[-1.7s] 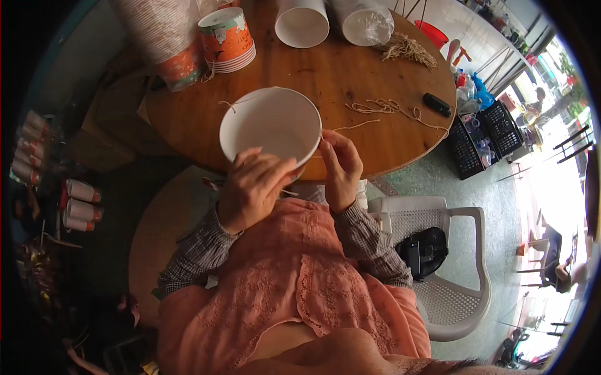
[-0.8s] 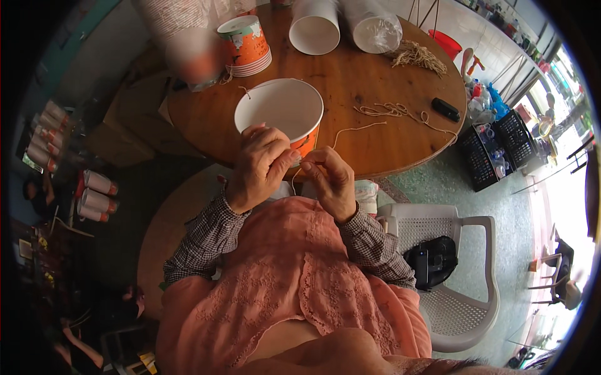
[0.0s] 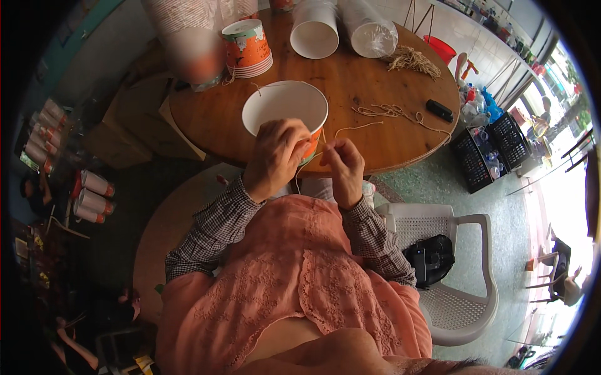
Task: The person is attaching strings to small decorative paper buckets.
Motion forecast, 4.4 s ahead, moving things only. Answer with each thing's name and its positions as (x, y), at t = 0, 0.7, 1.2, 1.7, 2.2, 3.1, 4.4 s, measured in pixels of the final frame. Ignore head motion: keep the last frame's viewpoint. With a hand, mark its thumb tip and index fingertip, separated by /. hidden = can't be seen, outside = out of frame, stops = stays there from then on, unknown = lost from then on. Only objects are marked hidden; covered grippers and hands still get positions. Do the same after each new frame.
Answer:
orange Halloween paper bucket: (285, 115) (286, 115) (287, 114) (295, 118) (295, 124) (297, 118) (301, 119)
twine bucket handle: (323, 133) (315, 139) (315, 138) (321, 90) (303, 115) (311, 114) (315, 124)
left hand: (308, 145)/(308, 140) (307, 137)/(313, 127) (307, 138)/(308, 133) (311, 141)/(302, 135) (301, 112)/(298, 109) (312, 125)/(305, 119) (309, 124)/(311, 124)
right hand: (329, 146)/(326, 148) (323, 142)/(319, 142) (317, 141)/(315, 139) (314, 115)/(311, 107) (310, 123)/(308, 114) (314, 110)/(321, 104) (327, 129)/(329, 125)

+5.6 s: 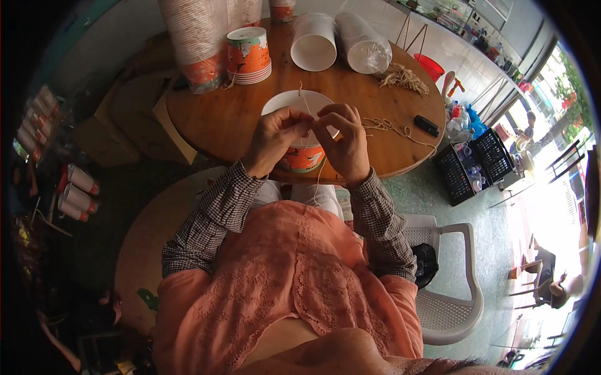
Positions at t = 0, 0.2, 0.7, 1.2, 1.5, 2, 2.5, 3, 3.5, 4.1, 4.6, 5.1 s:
orange Halloween paper bucket: (300, 130) (300, 131) (302, 132) (299, 125) (296, 122) (295, 122) (295, 122) (295, 121) (296, 121) (296, 122) (295, 123) (286, 119)
left hand: (308, 124)/(311, 120) (311, 129)/(312, 124) (303, 123)/(305, 121) (300, 112)/(300, 112) (299, 108)/(298, 107) (299, 113)/(297, 110) (296, 109)/(298, 108) (298, 109)/(301, 110) (302, 113)/(303, 115) (301, 112)/(302, 111) (302, 114)/(303, 109) (300, 112)/(309, 113)
right hand: (318, 127)/(323, 126) (318, 120)/(321, 118) (316, 128)/(310, 121) (308, 117)/(309, 114) (307, 115)/(310, 112) (310, 115)/(311, 113) (311, 113)/(311, 111) (309, 116)/(311, 114) stops

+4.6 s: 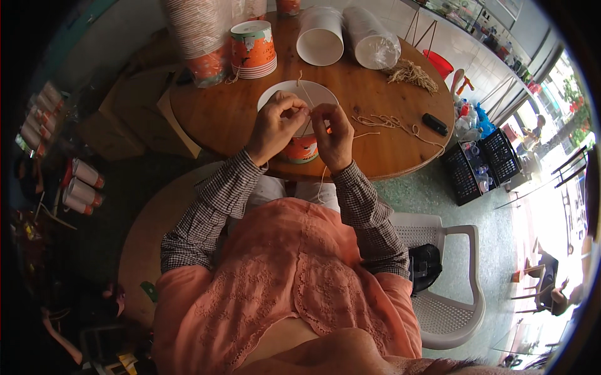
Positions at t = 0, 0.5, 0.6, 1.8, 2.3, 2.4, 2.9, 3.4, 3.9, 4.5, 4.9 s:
orange Halloween paper bucket: (299, 120) (289, 115) (291, 117) (294, 120) (302, 125) (301, 124) (306, 126) (313, 125) (311, 131) (310, 127) (304, 121)
twine bucket handle: (311, 106) (305, 104) (304, 105) (306, 110) (307, 109) (308, 108) (312, 109) (327, 103) (321, 112) (332, 101) (334, 105)
left hand: (306, 111)/(307, 106) (303, 109)/(313, 109) (305, 109)/(315, 108) (297, 130)/(299, 124) (304, 121)/(304, 112) (309, 121)/(307, 111) (303, 111)/(303, 106) (312, 127)/(309, 124) (325, 112)/(321, 106) (309, 140)/(307, 137) (293, 138)/(293, 133)
right hand: (317, 116)/(319, 111) (315, 116)/(318, 110) (318, 115)/(321, 108) (321, 114)/(322, 111) (316, 113)/(315, 110) (317, 112)/(317, 108) (323, 109)/(321, 95) (335, 95)/(337, 89) (327, 101)/(331, 97) (348, 93)/(347, 85) (361, 99)/(357, 88)

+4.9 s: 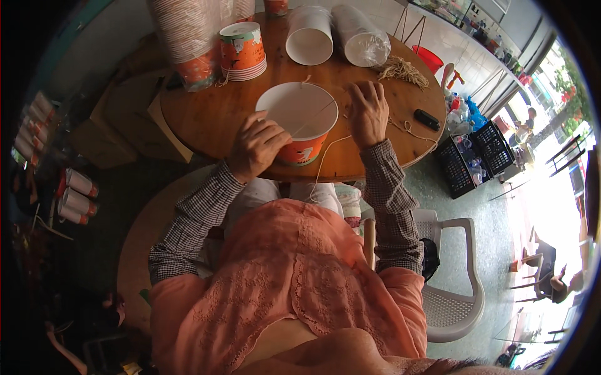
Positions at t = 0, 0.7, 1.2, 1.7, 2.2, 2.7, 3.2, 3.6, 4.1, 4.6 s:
orange Halloween paper bucket: (298, 122) (290, 113) (295, 110) (287, 87) (277, 93) (267, 101) (272, 97) (267, 94) (251, 13) (263, 3)
twine bucket handle: (327, 105) (323, 104) (332, 105) (328, 68) (308, 142) (304, 136) (308, 135) (305, 134) (292, 75) (281, 27)
left hand: (287, 139)/(287, 134) (270, 134)/(270, 126) (261, 107)/(261, 114) (260, 111)/(255, 106) (228, 99)/(254, 95) (222, 93)/(253, 94) (232, 100)/(255, 92) (226, 98)/(250, 89) (233, 14)/outside outside
right hand: (354, 98)/(349, 87) (326, 141)/(324, 123) (331, 136)/(330, 124) (310, 107)/(314, 103) (309, 103)/(306, 101) (302, 95)/(300, 92) (305, 97)/(302, 94) (302, 96)/(298, 94) (324, 83)/(329, 74) (313, 96)/(316, 79)

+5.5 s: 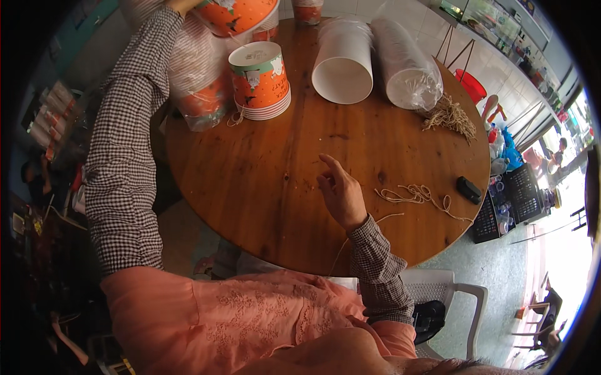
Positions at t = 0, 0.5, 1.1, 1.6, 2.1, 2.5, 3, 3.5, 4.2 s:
orange Halloween paper bucket: (237, 14) (259, 34) (259, 48) (260, 66) (257, 64) (260, 74) stops
single piece of twine: (345, 243) (345, 243) (345, 243) (345, 243) (345, 243) (345, 243) (345, 243) (359, 230) (383, 196)
left hand: outside (287, 20)/outside (271, 29)/(250, 22) (269, 52)/(248, 35) (267, 51)/(255, 29) (269, 65)/(256, 44) (268, 61)/(254, 39) (347, 164)/(349, 157) (318, 95)/(313, 91)
right hand: (323, 178)/(326, 155) (324, 180)/(327, 157) (326, 180)/(329, 158) (319, 183)/(321, 161) (319, 187)/(319, 163) (319, 185)/(320, 162) (330, 176)/(331, 154) (395, 195)/(400, 196) (393, 153)/(396, 155)

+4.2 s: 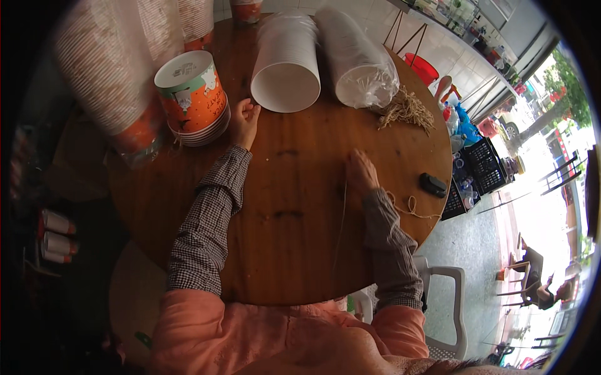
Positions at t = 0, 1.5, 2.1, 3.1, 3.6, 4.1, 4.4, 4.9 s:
orange Halloween paper bucket: (285, 86) (262, 152) (248, 150) (248, 150) (248, 150) (248, 150) (248, 150) (414, 149)
single piece of twine: (344, 206) (317, 183) (294, 197) (313, 212) (315, 230) (318, 228) (317, 232) (358, 210)
left hand: (259, 104)/(254, 99) (199, 137)/(207, 130) (272, 194)/(279, 189) (287, 197)/(292, 210) (289, 188)/(296, 206) (289, 192)/(288, 193) (288, 192)/(286, 190) (302, 204)/(303, 199)
right hand: (348, 157)/(352, 158) (323, 171)/(321, 164) (311, 197)/(302, 177) (309, 189)/(306, 185) (307, 190)/(305, 186) (304, 192)/(303, 186) (304, 193)/(303, 190) (388, 160)/(388, 157)

